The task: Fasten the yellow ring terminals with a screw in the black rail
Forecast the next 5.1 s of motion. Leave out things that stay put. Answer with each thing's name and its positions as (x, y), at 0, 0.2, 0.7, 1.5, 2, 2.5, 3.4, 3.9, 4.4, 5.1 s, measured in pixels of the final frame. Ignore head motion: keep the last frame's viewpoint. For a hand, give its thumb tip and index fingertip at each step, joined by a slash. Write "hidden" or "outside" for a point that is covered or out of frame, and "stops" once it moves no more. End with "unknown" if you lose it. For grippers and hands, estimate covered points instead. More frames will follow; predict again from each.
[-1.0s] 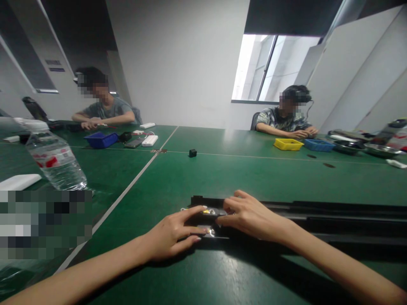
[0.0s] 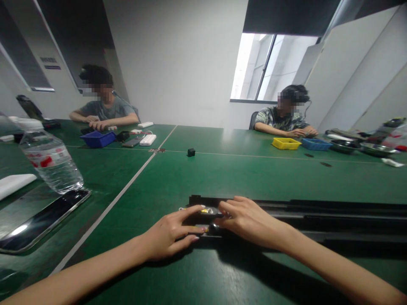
right hand: (220, 224)/(219, 224) (221, 225)/(219, 226) (223, 223)/(219, 223) (223, 218)/(215, 222) (221, 219)/(213, 223) (218, 224)/(214, 224) (221, 225)/(219, 225) (232, 229)/(223, 231) (234, 229)/(227, 235) (234, 241)/(227, 241)

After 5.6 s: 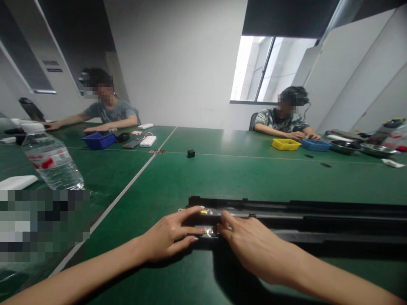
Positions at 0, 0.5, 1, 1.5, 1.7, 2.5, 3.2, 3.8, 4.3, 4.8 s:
right hand: (236, 239)/(222, 236) (233, 248)/(228, 248) (229, 238)/(228, 234) (225, 220)/(221, 224) (223, 220)/(218, 224) (221, 223)/(219, 227) (223, 227)/(218, 228) (229, 229)/(222, 231) (230, 234)/(223, 235) (225, 240)/(222, 236)

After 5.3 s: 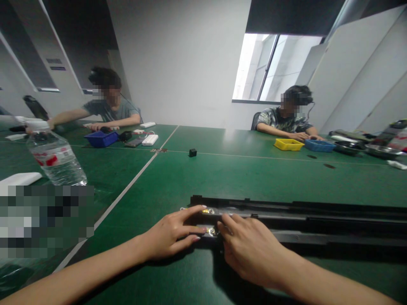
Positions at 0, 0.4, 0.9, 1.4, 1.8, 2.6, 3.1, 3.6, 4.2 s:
right hand: (225, 244)/(223, 239) (224, 247)/(229, 249) (224, 246)/(225, 245) (219, 244)/(220, 236) (218, 242)/(218, 233) (218, 241)/(222, 242) (215, 240)/(226, 238) (228, 223)/(225, 225) (223, 220)/(221, 225)

